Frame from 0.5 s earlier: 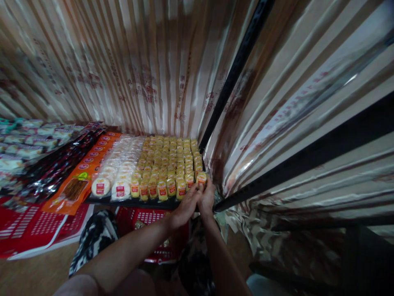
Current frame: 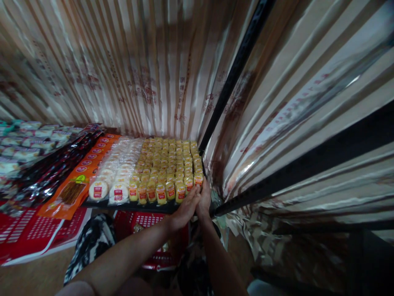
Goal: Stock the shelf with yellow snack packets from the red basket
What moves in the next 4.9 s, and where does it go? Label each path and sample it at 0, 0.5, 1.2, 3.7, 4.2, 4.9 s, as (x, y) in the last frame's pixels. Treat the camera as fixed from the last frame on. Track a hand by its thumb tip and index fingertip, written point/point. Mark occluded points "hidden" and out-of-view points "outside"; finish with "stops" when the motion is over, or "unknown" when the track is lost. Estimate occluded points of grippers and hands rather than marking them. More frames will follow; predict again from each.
yellow snack packet: hidden hidden hidden hidden (152, 231) (192, 209)
left hand: (200, 194)/(200, 186) (201, 195)/(201, 187) (194, 214)/(197, 206) unknown

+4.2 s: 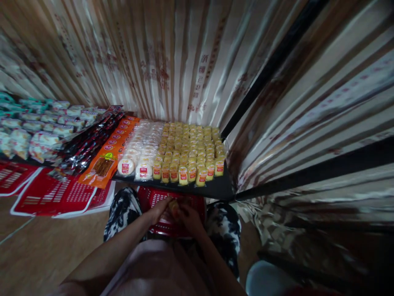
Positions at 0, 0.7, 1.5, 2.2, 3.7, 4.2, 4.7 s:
yellow snack packet: (174, 207) (215, 192) (223, 174) (220, 172) stops
left hand: (172, 195)/(176, 208) (214, 193)/(214, 192) (222, 185)/(223, 176) (224, 187)/(226, 177) (224, 183)/(225, 173) (228, 188)/(224, 175) (224, 187)/(220, 177)
right hand: (179, 210)/(176, 206) (213, 200)/(220, 190) (222, 182)/(227, 173) (223, 179)/(224, 170) unknown

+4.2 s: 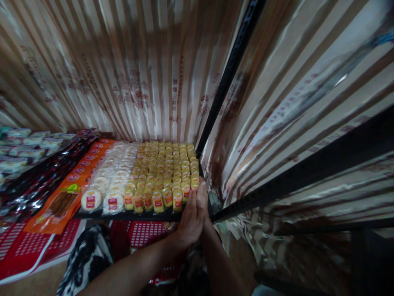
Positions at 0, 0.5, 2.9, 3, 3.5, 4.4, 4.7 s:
yellow snack packet: hidden hidden hidden hidden (168, 230) (181, 228) (189, 220)
left hand: (203, 209)/(199, 195) (198, 210)/(195, 197) (145, 243)/(144, 239) (145, 243)/(144, 237) (153, 253)/(157, 244) (171, 249)/(174, 235) (183, 238)/(184, 232)

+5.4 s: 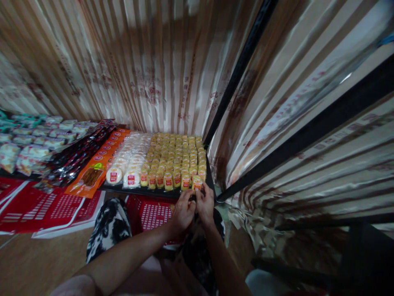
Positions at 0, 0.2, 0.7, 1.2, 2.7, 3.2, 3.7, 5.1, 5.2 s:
yellow snack packet: (198, 184) (197, 184) (195, 183) (195, 181) (191, 180) stops
right hand: (198, 188)/(201, 182) (198, 188)/(200, 182) (197, 188)/(199, 184) (197, 188)/(196, 185) (170, 222)/(172, 223) unknown

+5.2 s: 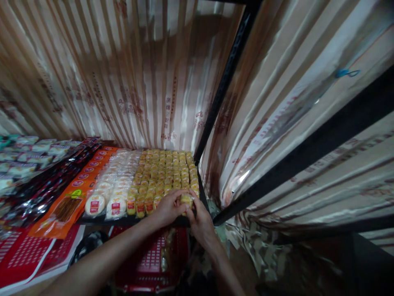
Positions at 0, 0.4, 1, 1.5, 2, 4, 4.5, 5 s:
yellow snack packet: (187, 200) (188, 170) (200, 155) (199, 157) hidden (194, 160) stops
left hand: (185, 205)/(188, 194) (189, 169)/(189, 164) (200, 156)/(203, 152) (198, 161)/(201, 161) (200, 159)/(200, 159) (168, 243)/(167, 249) unknown
right hand: (187, 206)/(188, 191) (201, 182)/(202, 176) (194, 169)/(197, 166) stops

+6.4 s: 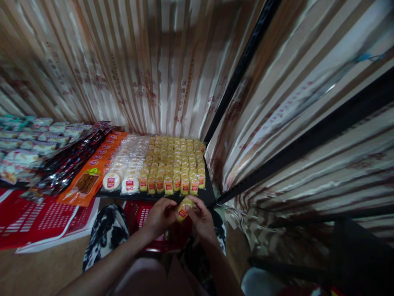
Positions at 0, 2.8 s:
left hand: (177, 215)/(178, 207) (210, 148)/(210, 146)
right hand: (186, 206)/(187, 198) (204, 173)/(204, 168)

